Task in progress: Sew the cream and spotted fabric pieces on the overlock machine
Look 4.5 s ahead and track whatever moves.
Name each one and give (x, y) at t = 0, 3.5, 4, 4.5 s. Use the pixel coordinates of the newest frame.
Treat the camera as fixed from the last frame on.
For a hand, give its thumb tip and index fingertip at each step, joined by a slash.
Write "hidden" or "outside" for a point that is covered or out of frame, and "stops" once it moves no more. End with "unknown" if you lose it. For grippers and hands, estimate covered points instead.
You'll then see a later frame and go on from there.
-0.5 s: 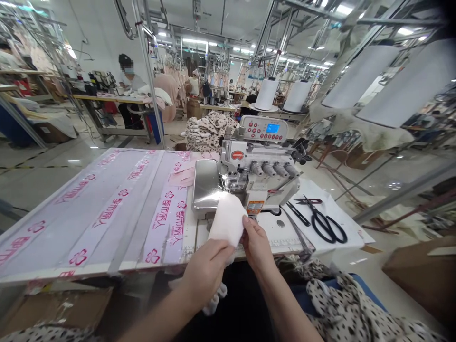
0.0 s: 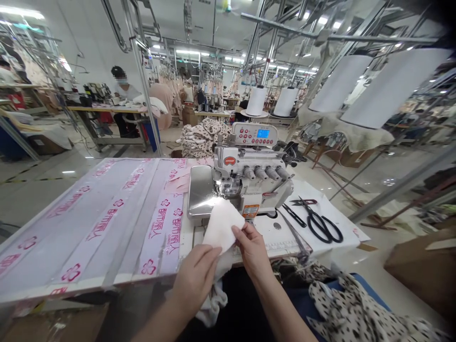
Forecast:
cream fabric piece: (222, 231) (204, 247) (215, 253) (233, 261)
spotted fabric piece with white ears: (349, 309) (349, 309) (393, 335) outside
right hand: (234, 228)/(233, 228) (234, 268)/(233, 255) outside (372, 307)/(370, 309)

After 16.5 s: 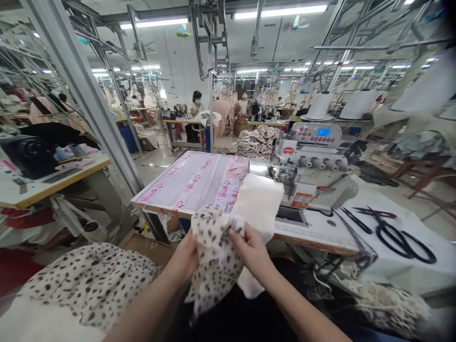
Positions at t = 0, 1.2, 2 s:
spotted fabric piece with white ears: (214, 256) (229, 289) (220, 270)
left hand: (205, 233)/(208, 215) (200, 259)/(201, 253) (192, 226)/(199, 222)
right hand: (229, 233)/(223, 227) (253, 262)/(254, 263) (255, 260)/(247, 253)

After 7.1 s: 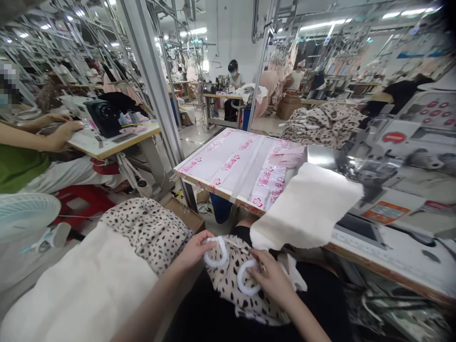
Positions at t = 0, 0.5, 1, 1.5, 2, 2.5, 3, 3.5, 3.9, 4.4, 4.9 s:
spotted fabric piece with white ears: (237, 277) (241, 275) (242, 271) (271, 264) (279, 142) (289, 207) (288, 201) (308, 209) (313, 211) (315, 210) (321, 211)
left hand: (218, 242)/(215, 242) (221, 253)/(219, 243) (219, 237)/(218, 233) (230, 215)/(237, 206) (271, 42)/(262, 34) (284, 188)/(282, 187) (324, 162)/(312, 163) (341, 169)/(349, 175) (363, 177)/(349, 177) (357, 178)/(344, 178) (354, 176)/(347, 176)
right hand: (252, 267)/(248, 251) (255, 288)/(255, 278) (280, 284)/(268, 270) (320, 263)/(294, 240) (376, 130)/(380, 139) (328, 249)/(310, 228) (322, 235)/(328, 215) (338, 222)/(328, 220) (326, 230)/(333, 241) (318, 234)/(316, 238) (381, 189)/(371, 185)

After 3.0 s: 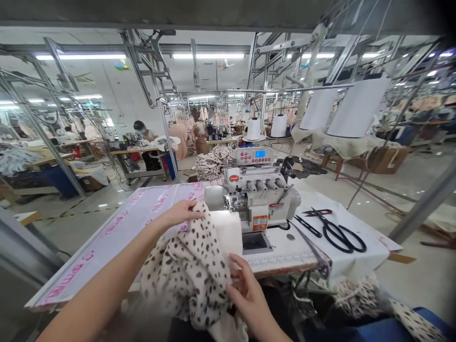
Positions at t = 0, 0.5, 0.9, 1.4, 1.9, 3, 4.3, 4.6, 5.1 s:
cream fabric piece: (228, 235) (228, 235) hidden hidden hidden hidden (202, 216) (202, 213) hidden
spotted fabric piece with white ears: (191, 271) (206, 272) (213, 267) (214, 265) (217, 264) (219, 257) (219, 255) stops
left hand: (206, 216)/(203, 215) (217, 217)/(224, 219) (232, 215)/(228, 217) (231, 217)/(226, 220) (230, 216)/(227, 216) (227, 210)/(226, 209) (230, 216)/(237, 216) (231, 216)/(238, 215) (219, 205)/(222, 207)
right hand: (227, 289)/(226, 261) (230, 268)/(228, 266) (232, 276)/(239, 285) (226, 288)/(227, 294) (243, 221)/(241, 217) (239, 211)/(239, 214) (237, 248)/(239, 257) (239, 247)/(240, 255) (243, 271)/(258, 282)

